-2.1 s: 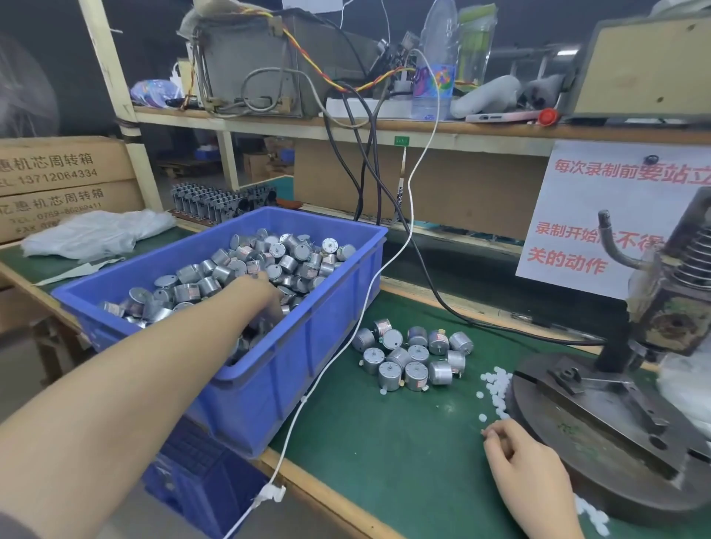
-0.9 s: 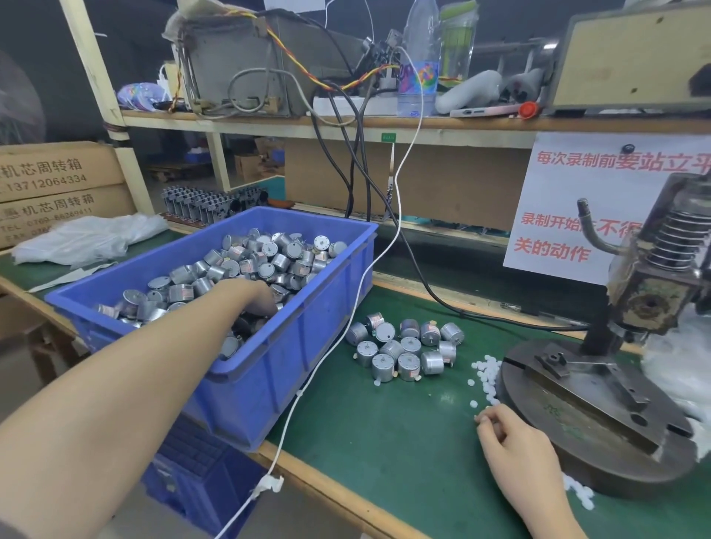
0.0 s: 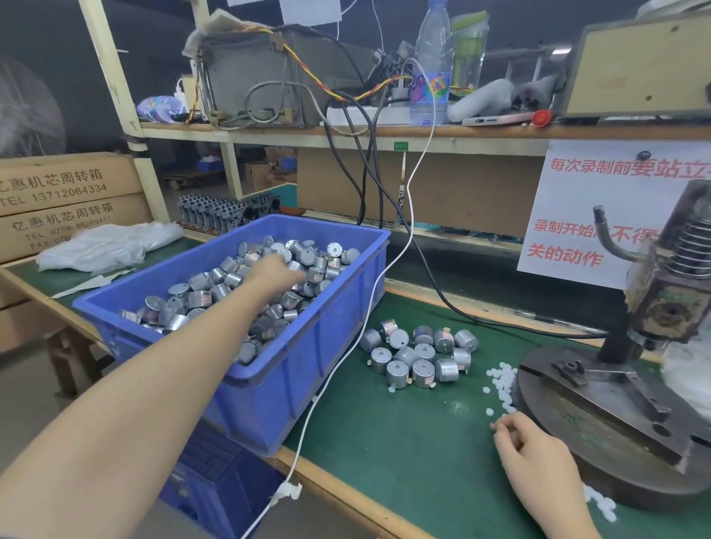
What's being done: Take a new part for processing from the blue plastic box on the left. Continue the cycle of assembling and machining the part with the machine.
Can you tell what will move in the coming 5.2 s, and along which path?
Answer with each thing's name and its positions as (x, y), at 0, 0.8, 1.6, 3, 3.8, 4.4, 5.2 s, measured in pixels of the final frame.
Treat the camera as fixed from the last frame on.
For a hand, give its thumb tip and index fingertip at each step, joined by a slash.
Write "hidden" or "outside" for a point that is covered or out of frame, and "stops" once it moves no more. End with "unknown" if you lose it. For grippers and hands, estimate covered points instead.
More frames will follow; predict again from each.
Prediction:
small silver cylindrical motor: (446, 370) (446, 370) (446, 370) (472, 387) (536, 407) (510, 419) (487, 435)
handful of silver motors: (293, 269) (388, 325) (393, 320) (416, 330) stops
left hand: (302, 274)/(290, 273) (438, 314)/(422, 306) (440, 321)/(451, 312) (468, 388)/(472, 365) (489, 406)/(483, 382) (490, 436)/(483, 436) (459, 413)/(472, 424)
right hand: (495, 431)/(492, 441) (489, 423)/(488, 430) (494, 429)/(493, 435) (501, 420)/(503, 424) (517, 407)/(541, 389) (515, 408)/(507, 387) (490, 418)/(484, 388)

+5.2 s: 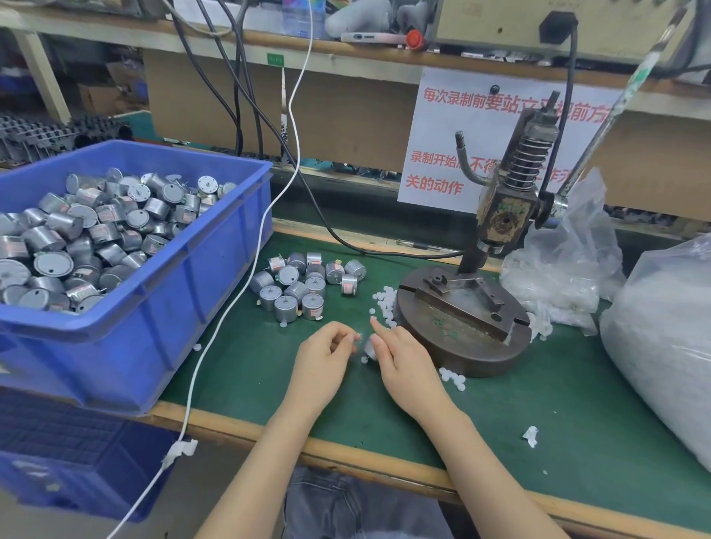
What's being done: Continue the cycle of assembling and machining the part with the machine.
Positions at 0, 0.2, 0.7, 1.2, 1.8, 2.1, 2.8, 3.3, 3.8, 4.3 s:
small silver cylindrical motor: (372, 347) (367, 348) (360, 345) (366, 348) (373, 352) (358, 343) (465, 294) (467, 287) stops
metal press lever with green tape: (617, 111) (617, 111) (617, 111) (617, 111) (617, 111) (617, 111) (617, 111) (617, 111) (646, 103) (620, 108)
left hand: (348, 334)/(359, 340) (348, 333)/(358, 339) (341, 327)/(352, 333) (331, 331)/(343, 335) (386, 356)/(376, 342) (369, 347)/(363, 346) (310, 309)/(348, 342) (309, 308)/(347, 342) (324, 311)/(351, 347) (373, 324)/(367, 325)
right hand: (375, 333)/(370, 309) (369, 335)/(367, 307) (358, 342)/(356, 308) (351, 349)/(355, 312) (387, 327)/(373, 347) (361, 361)/(352, 316) (453, 288)/(472, 285) (461, 276)/(528, 256) (623, 83)/(638, 69) (571, 232)/(621, 206)

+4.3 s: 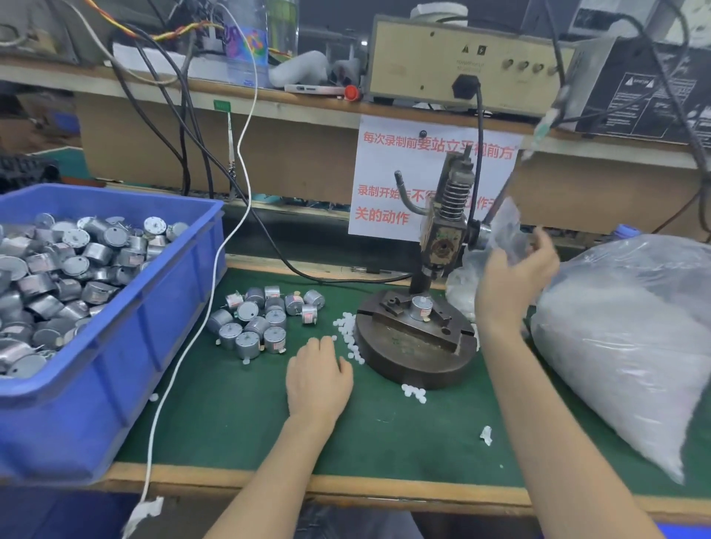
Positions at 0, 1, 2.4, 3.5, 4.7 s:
small silver cylindrical motor: (421, 308) (492, 358) (490, 367) stops
small silver cylindrical motor: (274, 339) (274, 339) hidden (349, 354) (338, 365)
left hand: (336, 350)/(330, 352) (358, 359)/(357, 360) (314, 369)/(319, 355) (324, 364)/(326, 372) (315, 361)/(321, 366)
right hand: (496, 253)/(529, 230) (484, 359)/(498, 346) (290, 345)/(287, 323) (333, 355)/(349, 336) (334, 363)/(339, 330)

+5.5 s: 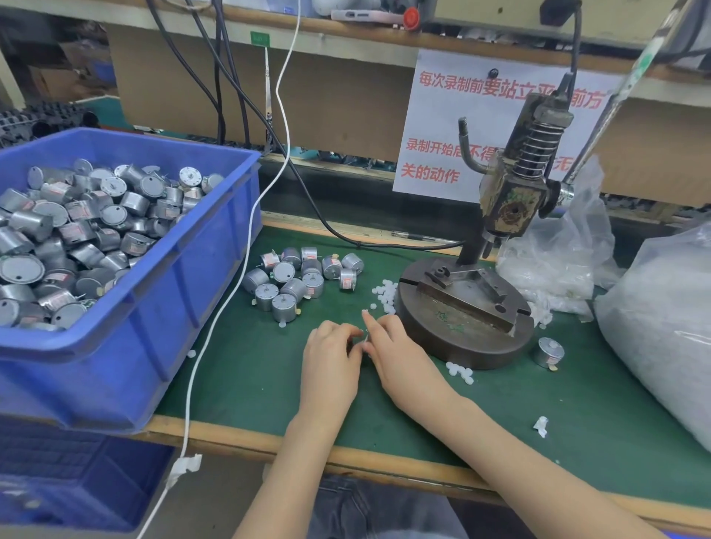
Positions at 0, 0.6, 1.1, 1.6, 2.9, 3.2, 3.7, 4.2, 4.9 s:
small silver cylindrical motor: (366, 339) (365, 342) (375, 341) (385, 341) (474, 278) (475, 281) (475, 281) (475, 281) (511, 295)
metal press lever with green tape: (620, 94) (620, 94) (620, 94) (620, 94) (620, 94) (620, 94) (650, 105) (627, 93) (627, 93)
left hand: (354, 337)/(359, 329) (352, 333)/(346, 335) (345, 333)/(344, 328) (346, 333)/(347, 335) (338, 332)/(341, 338) (339, 333)/(341, 339) stops
right hand: (360, 340)/(361, 302) (360, 342)/(358, 305) (358, 338)/(362, 303) (370, 343)/(383, 338) (456, 275)/(485, 254) (544, 244)/(569, 218) (648, 95)/(647, 72) (591, 214)/(618, 185) (493, 292)/(513, 284)

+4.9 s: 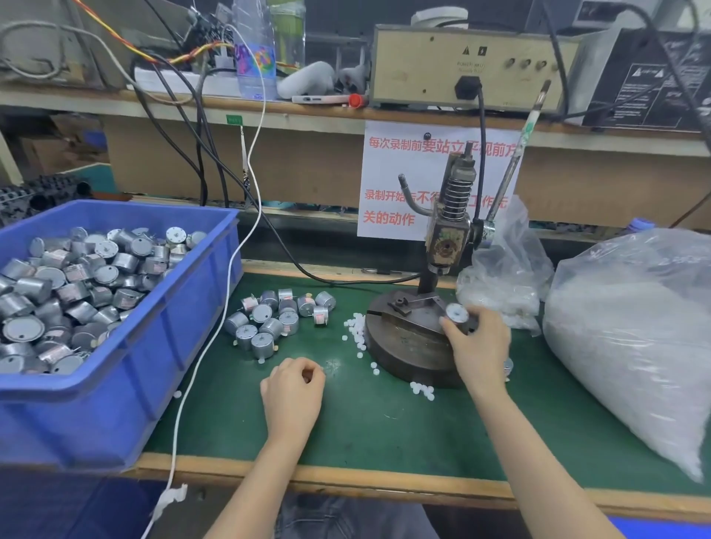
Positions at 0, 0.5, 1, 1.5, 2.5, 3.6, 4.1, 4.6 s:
small silver cylindrical motor: (458, 317) (492, 377) stops
small silver cylindrical motor: (321, 317) (321, 317) (321, 317) (321, 317) (342, 364) (336, 368) (325, 367) (342, 366)
left hand: (312, 365)/(319, 371) (314, 366)/(319, 372) (328, 364)/(329, 366) (311, 356)/(320, 361) (300, 360)/(311, 364) (302, 359)/(311, 365) (307, 360)/(316, 367) (313, 362)/(322, 367)
right hand: (444, 315)/(461, 307) (483, 382)/(500, 370) (356, 345)/(355, 326) (316, 321)/(321, 305) (333, 368)/(332, 338) (332, 366)/(330, 333) (324, 369)/(321, 333) (331, 366)/(337, 344)

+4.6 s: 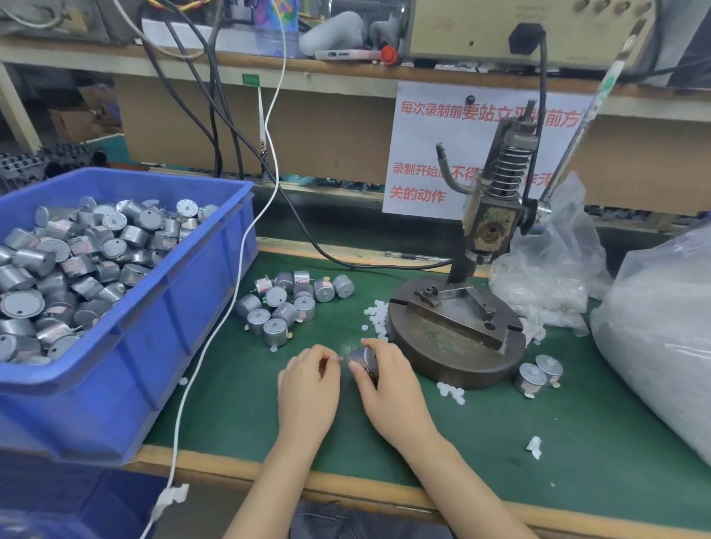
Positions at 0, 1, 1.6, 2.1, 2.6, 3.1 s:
small silver cylindrical motor: (362, 361) (383, 349) (472, 304) (463, 298) stops
metal press lever with green tape: (589, 113) (589, 113) (589, 113) (589, 113) (592, 131) (600, 146)
left hand: (329, 354)/(339, 360) (341, 367)/(359, 352) (332, 367)/(350, 363) stops
right hand: (350, 360)/(356, 335) (368, 351)/(382, 324) (458, 306)/(473, 290) (471, 287)/(486, 260) (569, 145)/(570, 119) (584, 222)/(612, 196)

